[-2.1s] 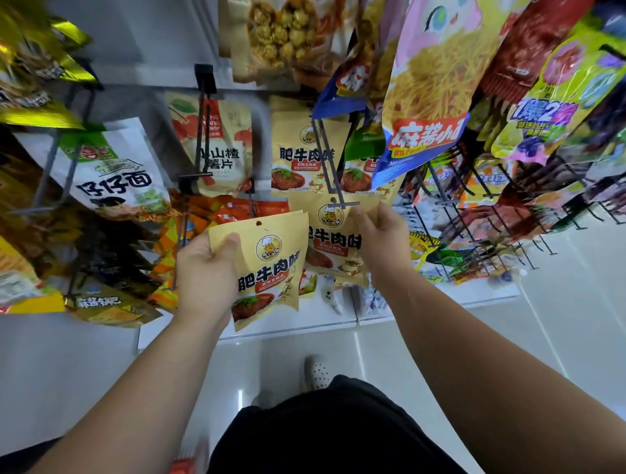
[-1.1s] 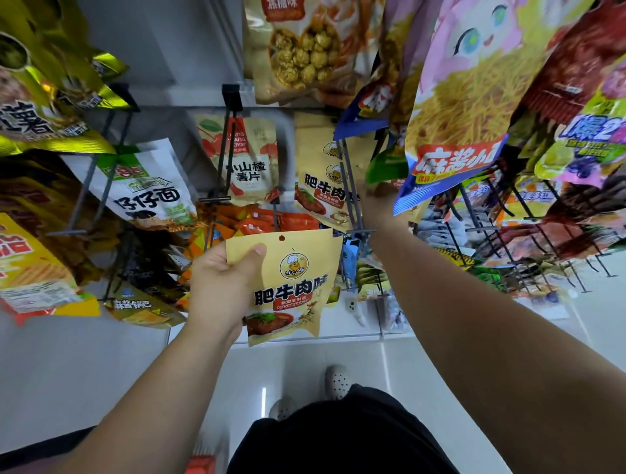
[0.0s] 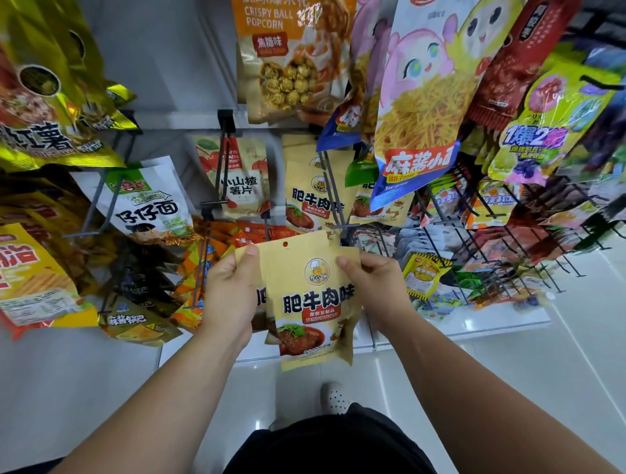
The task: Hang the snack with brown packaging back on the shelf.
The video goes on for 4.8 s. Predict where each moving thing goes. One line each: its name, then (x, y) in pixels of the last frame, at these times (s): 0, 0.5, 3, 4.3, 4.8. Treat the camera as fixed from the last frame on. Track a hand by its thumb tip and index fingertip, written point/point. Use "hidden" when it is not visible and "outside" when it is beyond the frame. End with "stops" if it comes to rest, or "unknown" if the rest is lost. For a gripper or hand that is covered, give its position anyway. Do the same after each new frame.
tan beef-flavor snack packet: (311, 298) (338, 262) (321, 199) (323, 196) hidden
tan beef-flavor snack packet: (256, 293) (266, 278) (291, 262) (342, 250) (329, 205)
left hand: (249, 249)/(270, 254) (229, 243)/(252, 252) (247, 239)/(268, 241) (304, 217)/(313, 229) (300, 182)/(304, 196)
right hand: (341, 260)/(339, 272) (365, 235)/(355, 233) (352, 202)/(360, 200) (353, 218)/(357, 238) unknown

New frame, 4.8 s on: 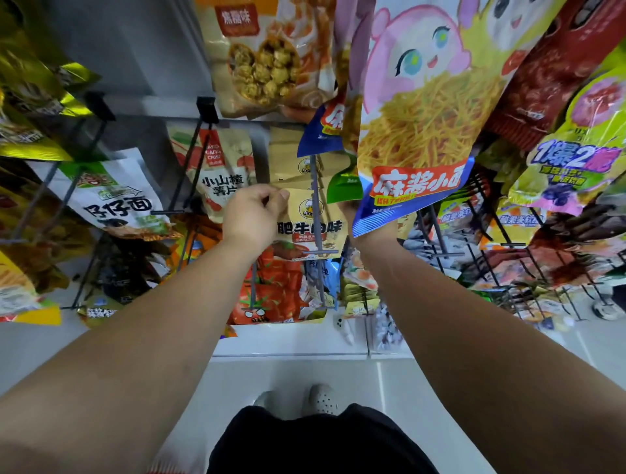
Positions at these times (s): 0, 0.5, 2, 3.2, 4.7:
tan beef-flavor snack packet: (308, 223) (305, 211) hidden (304, 211) (304, 211)
tan beef-flavor snack packet: hidden hidden (438, 227) (424, 313) (318, 282)
left hand: (283, 188)/(287, 205) (284, 191)/(272, 198) (447, 247)/(434, 251) (366, 283)/(368, 271) (191, 258)/(202, 264)

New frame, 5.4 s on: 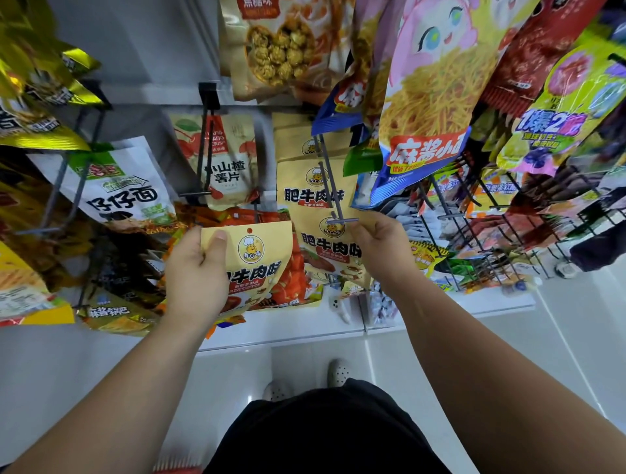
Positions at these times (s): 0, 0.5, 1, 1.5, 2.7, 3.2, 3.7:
tan beef-flavor snack packet: (333, 244) (311, 200) (312, 193) (320, 189) hidden hidden hidden
tan beef-flavor snack packet: (250, 269) (245, 272) (268, 268) (320, 264) (316, 202) (312, 188) (314, 201)
left hand: (217, 228)/(227, 238) (211, 235)/(226, 240) (233, 230)/(249, 234) (293, 225)/(304, 232) (296, 177)/(286, 184) (284, 162)/(276, 171) (290, 190)/(277, 195)
right hand: (354, 224)/(343, 228) (330, 180)/(348, 190) (352, 188)/(359, 197) (352, 241)/(342, 237) unknown

